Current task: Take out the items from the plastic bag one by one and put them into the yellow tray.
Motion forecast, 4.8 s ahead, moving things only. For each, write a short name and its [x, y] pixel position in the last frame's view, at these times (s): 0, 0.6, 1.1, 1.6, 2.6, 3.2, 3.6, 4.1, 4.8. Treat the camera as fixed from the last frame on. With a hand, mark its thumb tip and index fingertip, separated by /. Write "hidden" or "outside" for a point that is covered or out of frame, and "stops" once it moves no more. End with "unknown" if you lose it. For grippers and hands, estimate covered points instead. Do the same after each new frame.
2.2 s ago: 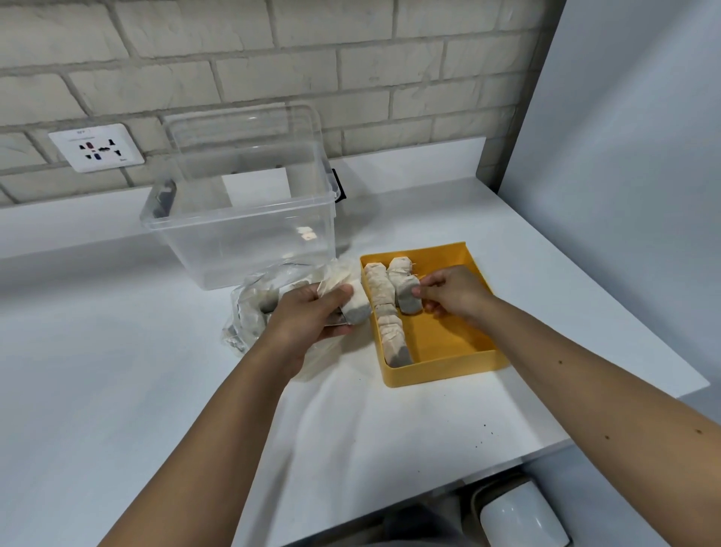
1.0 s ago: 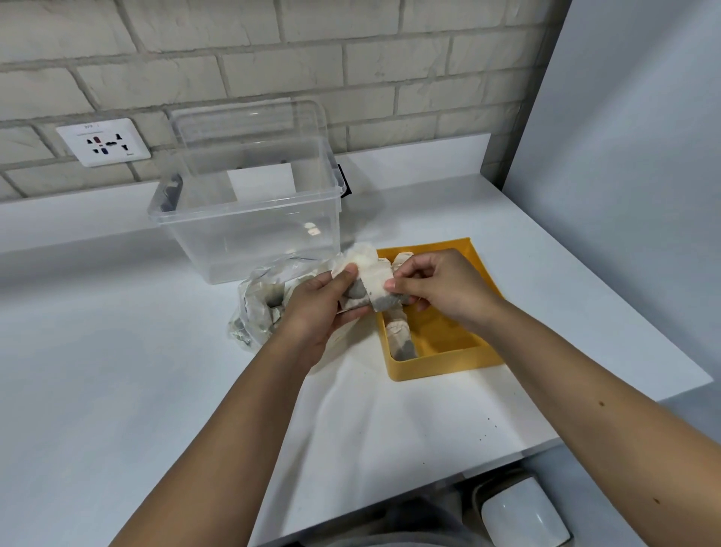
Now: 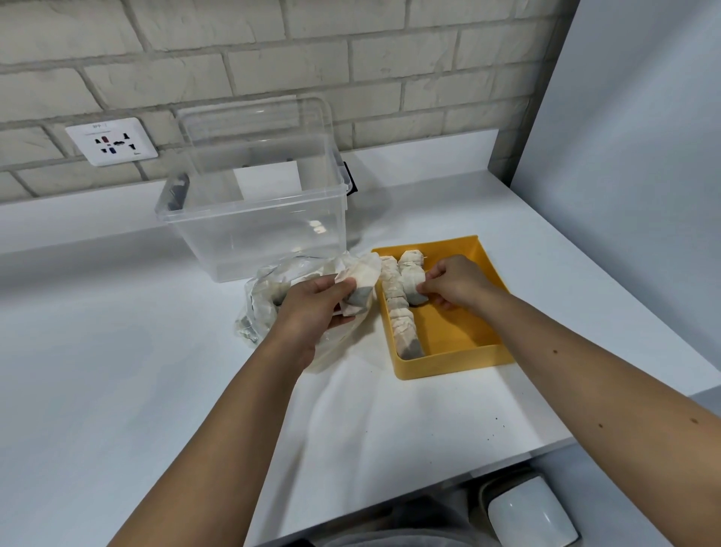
white tea bag: [362, 282] [389, 262] [421, 301] [422, 302] hidden hidden hidden hidden hidden
white tea bag: hidden [378, 296] [373, 301] [378, 302] [432, 308] [395, 310] stops
white tea bag: hidden hidden hidden hidden hidden hidden [294, 294] [290, 288] [255, 283]
left hand: [351, 281]/[356, 281] [367, 272]/[371, 275] [361, 280]/[362, 283] [363, 287]/[362, 288] [329, 278]/[333, 277] [269, 268]/[274, 264] [274, 292]/[277, 289] [279, 303]/[276, 283] [256, 299]/[245, 303]
right hand: [417, 286]/[426, 286] [399, 253]/[402, 252] [421, 291]/[426, 290] [422, 289]/[428, 270] [429, 304]/[435, 299] [395, 269]/[401, 254] [308, 304]/[301, 302] [296, 286]/[302, 289] [314, 325]/[318, 328]

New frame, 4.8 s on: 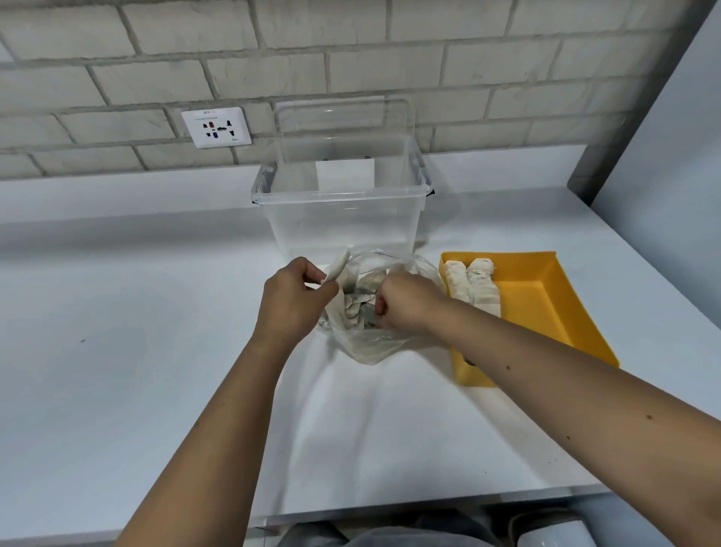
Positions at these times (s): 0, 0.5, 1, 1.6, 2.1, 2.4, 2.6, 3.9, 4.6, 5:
white tea bag: hidden hidden hidden hidden hidden hidden hidden [450, 307] [505, 317] [493, 323]
white tea bag: [336, 268] [342, 265] [348, 269] [332, 278] [356, 283] [344, 278] [336, 276] hidden hidden hidden
left hand: [334, 283]/[324, 285] [328, 271]/[324, 270] [359, 275]/[361, 281] [331, 278]/[336, 280] [357, 272]/[365, 282] [356, 295]/[355, 284] [343, 291]/[343, 279] [439, 294]/[439, 300] [430, 281]/[430, 281] [430, 281]/[429, 281]
right hand: [378, 317]/[381, 320] [385, 273]/[388, 271] [360, 285]/[366, 285] [398, 296]/[397, 303] [373, 274]/[369, 269] [368, 263]/[375, 257] [393, 309]/[382, 307] [440, 289]/[435, 275] [519, 308]/[520, 302] [494, 316]/[501, 313]

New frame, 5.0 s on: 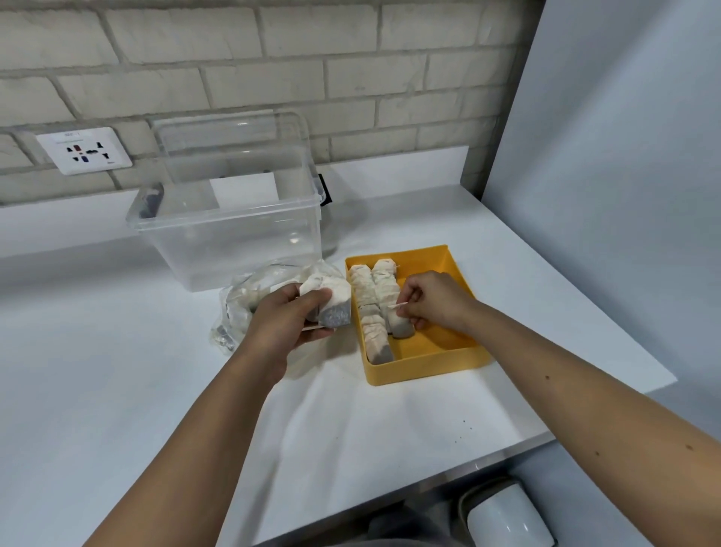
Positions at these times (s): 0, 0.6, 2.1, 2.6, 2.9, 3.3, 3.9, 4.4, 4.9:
white tea bag: [332, 303] [336, 305] [355, 304] [399, 329] [395, 320] [397, 319] [398, 325] hidden hidden
white tea bag: hidden hidden hidden [333, 299] [335, 302] [344, 305] [373, 284] [401, 323] [401, 331]
white tea bag: hidden hidden hidden hidden hidden hidden [345, 283] [351, 298] [370, 304]
left hand: [326, 289]/[328, 289] [328, 294]/[329, 292] [343, 294]/[345, 294] [335, 289]/[338, 293] [334, 290]/[338, 292] [339, 296]/[341, 296] [341, 280]/[343, 282] [343, 291]/[340, 290] [364, 291]/[363, 293]
right hand: [398, 313]/[403, 309] [395, 309]/[398, 302] [361, 281]/[369, 283] [400, 322]/[408, 318] [394, 310]/[403, 304] [396, 311]/[402, 295] [383, 272]/[386, 268] [394, 312]/[401, 306] [380, 296]/[380, 286]

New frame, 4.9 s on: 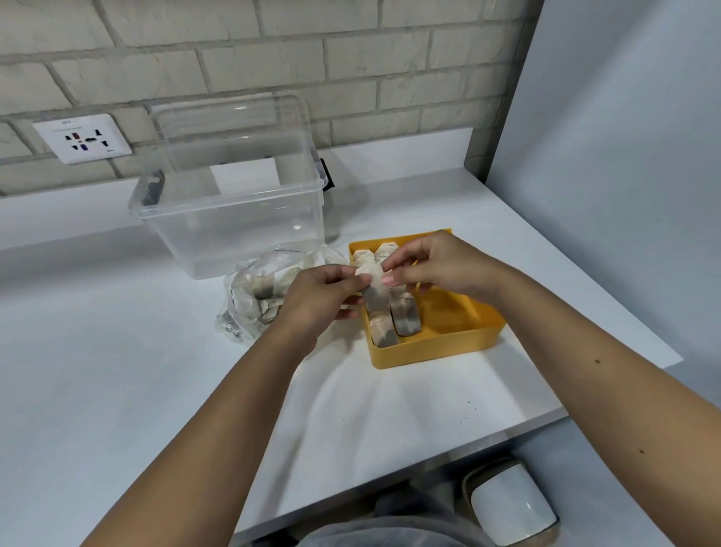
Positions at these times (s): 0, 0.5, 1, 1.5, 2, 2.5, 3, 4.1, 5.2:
white tea bag: [374, 288] [409, 321] [401, 313] [395, 314] stops
white tea bag: hidden hidden hidden hidden hidden [275, 287] [252, 281] [267, 280] [248, 291]
left hand: [368, 276]/[367, 278] [343, 282]/[347, 282] [347, 284]/[349, 285] [262, 254]/[267, 254] [273, 305]/[258, 306] [260, 290]/[262, 295] [255, 296]/[252, 298] [260, 278]/[271, 285] [254, 301]/[261, 297]
right hand: [384, 280]/[384, 270] [414, 330]/[418, 318] [404, 315]/[413, 302] [378, 276]/[388, 260] [305, 298]/[311, 289] [293, 295]/[291, 269] [292, 301]/[284, 291] [268, 278]/[268, 265] [282, 290]/[281, 287]

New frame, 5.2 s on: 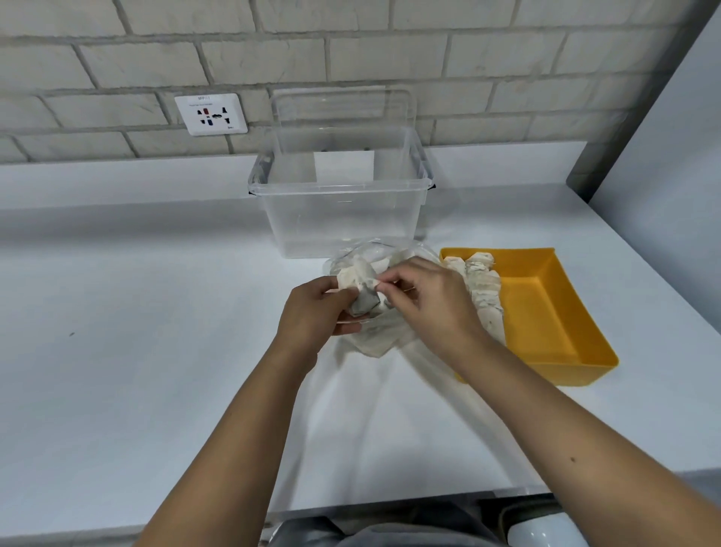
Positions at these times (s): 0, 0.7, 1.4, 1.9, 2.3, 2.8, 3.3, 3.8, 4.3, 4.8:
white tea bag: hidden hidden hidden hidden hidden hidden [366, 303] [378, 284] [507, 288] [498, 339]
white tea bag: hidden hidden hidden [393, 279] [378, 269] [360, 280] [335, 283] [335, 279] [435, 273] [452, 291]
white tea bag: [366, 288] [343, 283] [346, 282] [350, 281] [353, 279] hidden hidden hidden hidden hidden
left hand: [353, 290]/[359, 288] [327, 275]/[336, 281] [329, 273]/[340, 277] [335, 272]/[345, 275] [349, 279]/[360, 282] [345, 278]/[359, 283] [332, 276]/[336, 284] [326, 271]/[334, 281] [429, 262]/[437, 268] [447, 279]/[451, 279]
right hand: [383, 285]/[382, 282] [388, 292]/[379, 275] [352, 307]/[374, 316] [396, 274]/[404, 271] [377, 258]/[378, 262] [365, 269]/[371, 267] [371, 287]/[370, 298] [380, 287]/[388, 285] [517, 288]/[524, 286] [501, 336]/[509, 336]

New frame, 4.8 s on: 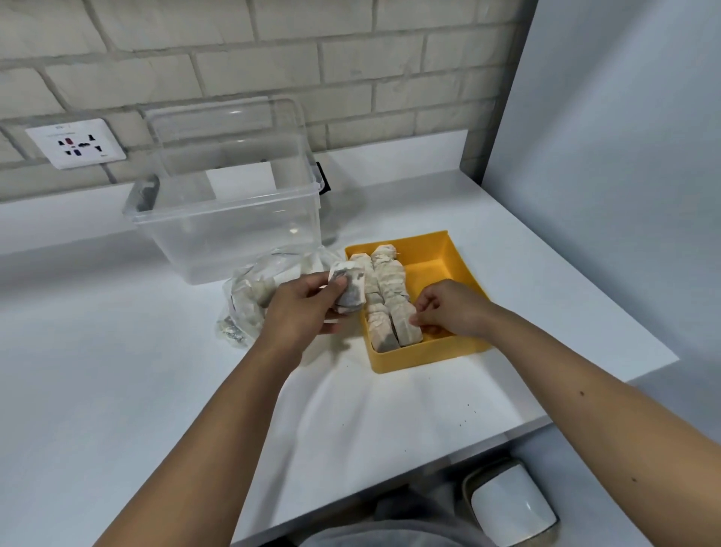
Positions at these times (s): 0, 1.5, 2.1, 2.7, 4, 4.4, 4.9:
white tea bag: [349, 288] [407, 330] [409, 334] [409, 334] [409, 334] hidden hidden
white tea bag: hidden [355, 298] [364, 303] [379, 303] [390, 309] [421, 329] [410, 331]
white tea bag: hidden hidden hidden [352, 284] [377, 300] [371, 305] [354, 303]
left hand: [342, 277]/[349, 276] [352, 295]/[359, 297] [357, 302]/[362, 303] [354, 291]/[357, 294] [387, 298]/[385, 303] [359, 302]/[361, 294] [344, 300]/[346, 294]
right hand: [409, 320]/[417, 319] [403, 327]/[409, 316] [380, 284]/[388, 283] [383, 303]/[382, 285] [388, 298]/[395, 297] [424, 338]/[430, 323] [411, 322]/[412, 314]

